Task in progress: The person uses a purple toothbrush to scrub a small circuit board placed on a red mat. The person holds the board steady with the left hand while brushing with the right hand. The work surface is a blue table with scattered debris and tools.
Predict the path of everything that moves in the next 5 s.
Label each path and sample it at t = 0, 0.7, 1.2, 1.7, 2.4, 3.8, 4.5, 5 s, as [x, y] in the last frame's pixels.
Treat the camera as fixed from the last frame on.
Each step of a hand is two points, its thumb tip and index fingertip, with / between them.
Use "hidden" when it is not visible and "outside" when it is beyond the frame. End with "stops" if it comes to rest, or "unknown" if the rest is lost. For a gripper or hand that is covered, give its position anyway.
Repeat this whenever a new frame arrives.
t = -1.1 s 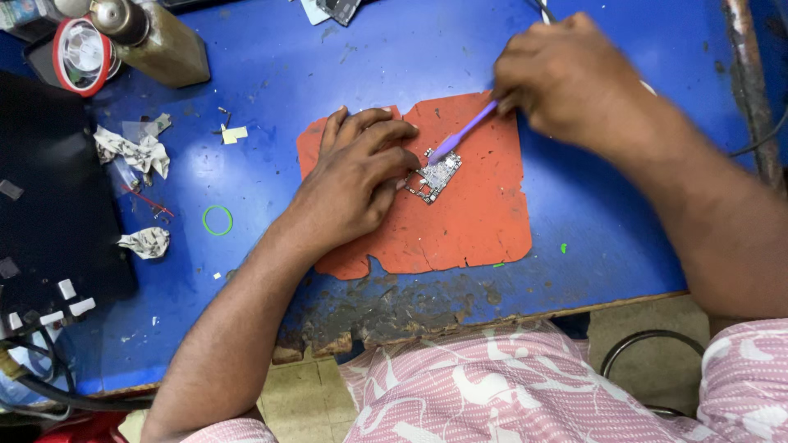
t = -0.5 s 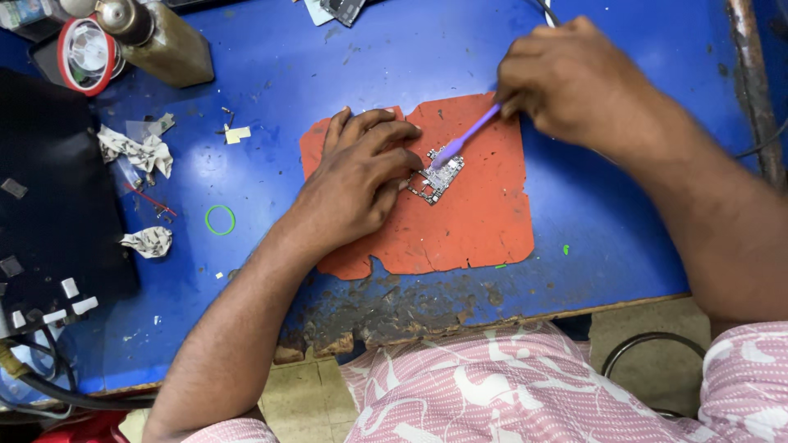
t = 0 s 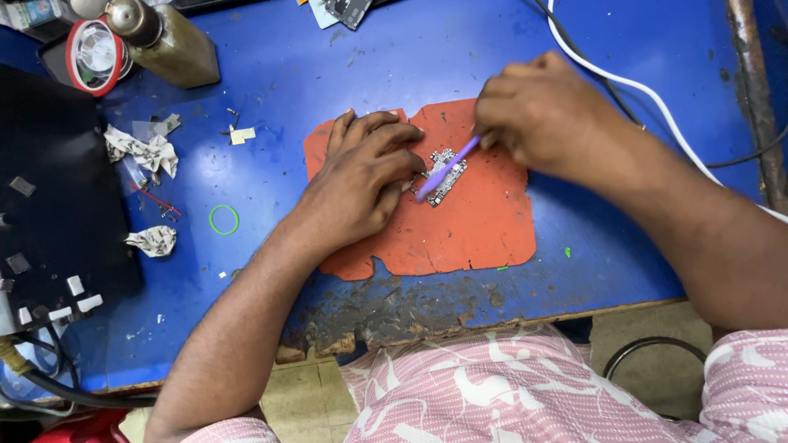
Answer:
purple toothbrush: [459, 156] [459, 159] [482, 131] [461, 169] [467, 165] [466, 152] [466, 148] [459, 154]
right hand: [512, 127]/[503, 126] [509, 130]/[499, 125] [509, 115]/[511, 110] [513, 136]/[503, 134] [517, 142]/[507, 132] [501, 131]/[495, 128] stops

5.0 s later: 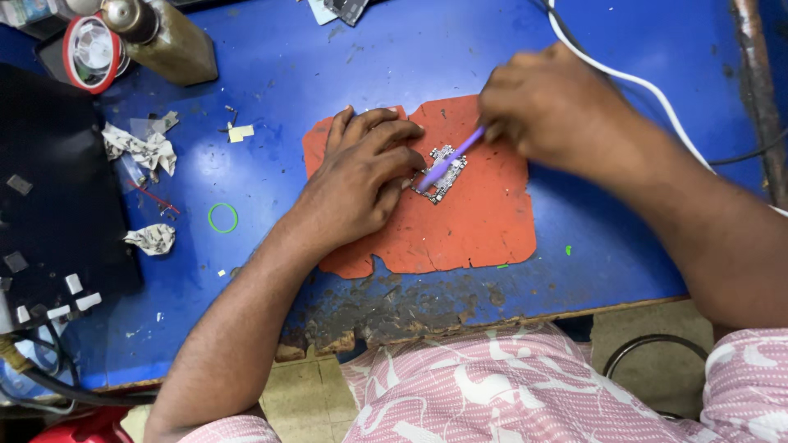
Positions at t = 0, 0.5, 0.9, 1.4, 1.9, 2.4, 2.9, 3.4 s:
purple toothbrush: [459, 151] [469, 138] [476, 133] [484, 114] [491, 80] [483, 121] [460, 158] [455, 158]
small circuit board: [440, 174] [441, 174] [451, 154] [447, 156] [446, 153] [425, 173] stops
left hand: [403, 183]/[416, 171] [405, 185]/[418, 172] [405, 183]/[419, 169] [444, 195]/[420, 149] [427, 187]/[443, 134] [408, 195]/[406, 156] [408, 195]/[408, 160] [413, 211]/[404, 167]
right hand: [509, 122]/[499, 120] [500, 125]/[498, 120] [504, 116]/[508, 111] [534, 86]/[529, 71] [532, 59]/[528, 49] [516, 100]/[510, 85] [493, 137]/[490, 126] [501, 134]/[490, 127]

